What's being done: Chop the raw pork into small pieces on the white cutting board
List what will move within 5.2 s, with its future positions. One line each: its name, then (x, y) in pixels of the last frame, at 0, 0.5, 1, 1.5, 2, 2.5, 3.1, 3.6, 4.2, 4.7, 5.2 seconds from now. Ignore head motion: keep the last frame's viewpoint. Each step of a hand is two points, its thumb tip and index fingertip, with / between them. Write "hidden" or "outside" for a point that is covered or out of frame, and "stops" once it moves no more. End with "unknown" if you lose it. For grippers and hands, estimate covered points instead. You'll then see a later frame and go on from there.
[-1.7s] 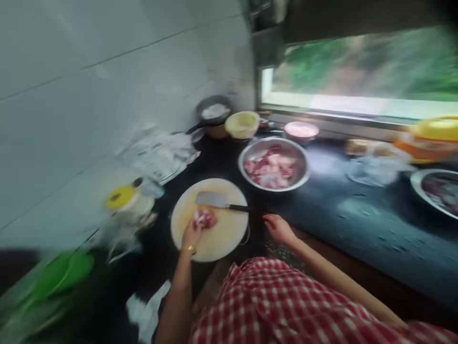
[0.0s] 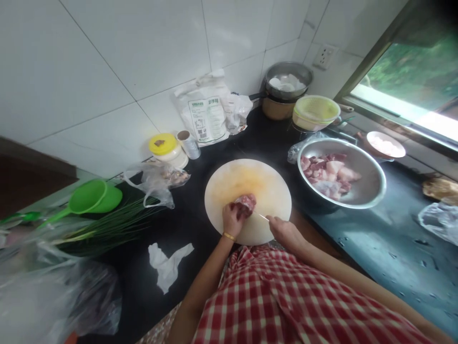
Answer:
steel cleaver with black handle: (260, 216) (240, 195) (247, 205) (255, 216) (230, 198) (235, 197) (254, 203) (237, 202) (261, 209) (258, 216) (253, 218)
raw pork piece: (245, 204) (246, 204) (239, 204) (243, 208) (239, 207) (242, 208) (242, 212) stops
left hand: (244, 212)/(242, 206) (247, 211)/(245, 207) (246, 212)/(243, 207) (242, 216)/(240, 209) (242, 215)/(243, 210) (244, 215)/(244, 213) (241, 218)/(243, 216) (242, 218)/(243, 216) (241, 217)/(241, 207) (241, 219)/(241, 212) (241, 219)/(242, 215)
right hand: (272, 226)/(268, 220) (257, 213)/(257, 207) unknown

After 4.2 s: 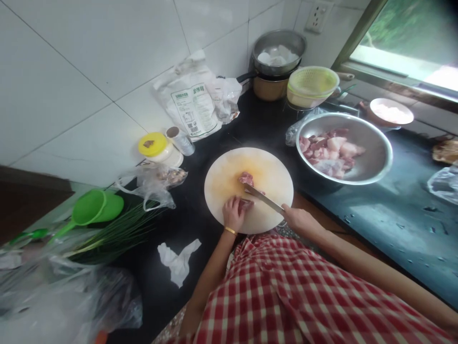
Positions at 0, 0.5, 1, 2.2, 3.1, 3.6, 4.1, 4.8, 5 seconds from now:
steel cleaver with black handle: (262, 198) (260, 206) (255, 208) (239, 196) (281, 193) (283, 194) (281, 196) (253, 181) (251, 183)
raw pork piece: (245, 204) (244, 206) (244, 204) (233, 198) (240, 192) stops
left hand: (243, 208)/(241, 199) (243, 210)/(242, 203) (243, 211)/(243, 207) (234, 201)/(235, 199) (236, 184)/(241, 182) (260, 192)/(252, 194) (258, 189)/(255, 190) (247, 183)/(248, 181) (247, 184)/(247, 181)
right hand: (281, 213)/(284, 214) (280, 220)/(282, 221) (274, 218)/(274, 216) (257, 206)/(251, 200) (304, 213)/(306, 214) (303, 214)/(306, 216) (299, 214)/(301, 217) (276, 190)/(273, 189) (272, 189)/(268, 187)

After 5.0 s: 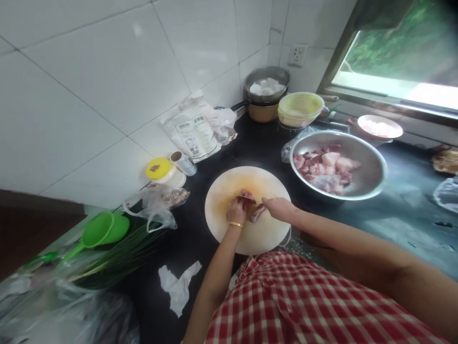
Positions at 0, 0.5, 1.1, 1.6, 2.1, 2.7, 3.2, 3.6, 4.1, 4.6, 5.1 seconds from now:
steel cleaver with black handle: (249, 202) (241, 195) (250, 193) (268, 204) (271, 217) (262, 204) (249, 216) (244, 219) (224, 213) (239, 217) (230, 216)
fatty raw pork strip: (257, 213) (257, 213) (257, 213) (257, 213) (257, 213) (261, 200) stops
left hand: (246, 202)/(246, 199) (244, 200)/(246, 198) (233, 201)/(232, 201) (239, 225)/(242, 213) (243, 218)/(235, 209) (242, 215)/(240, 208) (244, 224)/(244, 217) stops
right hand: (269, 207)/(266, 204) (257, 205)/(255, 197) (265, 202)/(265, 198) (289, 215)/(289, 215) (293, 225)/(294, 226) (286, 218)/(286, 216) (264, 223)/(265, 222) (271, 227)/(265, 226) (249, 221)/(245, 220) (265, 224)/(262, 223) (258, 224)/(253, 222)

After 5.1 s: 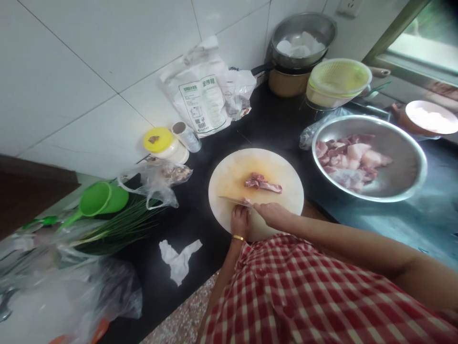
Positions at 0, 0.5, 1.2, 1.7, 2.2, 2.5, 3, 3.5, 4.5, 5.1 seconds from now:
steel cleaver with black handle: (236, 202) (240, 202) (241, 202) (236, 198) (250, 199) (247, 206) (234, 202) (230, 199) (256, 209) (250, 205)
right hand: (267, 214)/(260, 210) (266, 211)/(258, 206) (268, 213)/(260, 209) (257, 210)/(249, 201) (272, 216)/(265, 210) (275, 218)/(268, 214) (263, 213)/(255, 210) (258, 210)/(250, 203) (279, 218)/(269, 213) (283, 216)/(273, 212)

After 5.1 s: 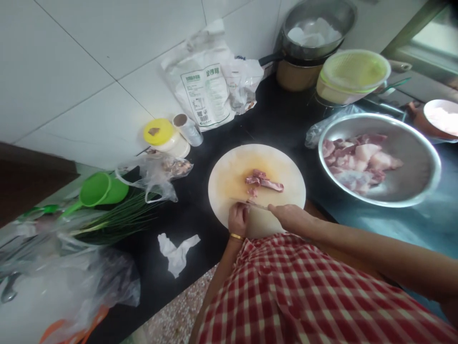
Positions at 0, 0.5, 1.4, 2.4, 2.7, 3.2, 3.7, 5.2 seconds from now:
steel cleaver with black handle: (250, 204) (234, 201) (249, 208) (255, 202) (251, 208) (243, 205) (251, 206) (251, 211)
right hand: (284, 216)/(274, 212) (267, 215)/(259, 208) (281, 222)/(273, 217) (282, 215)/(274, 210) (280, 222)/(269, 215) (270, 218)/(261, 211) (277, 217)/(268, 211) (280, 223)/(269, 217)

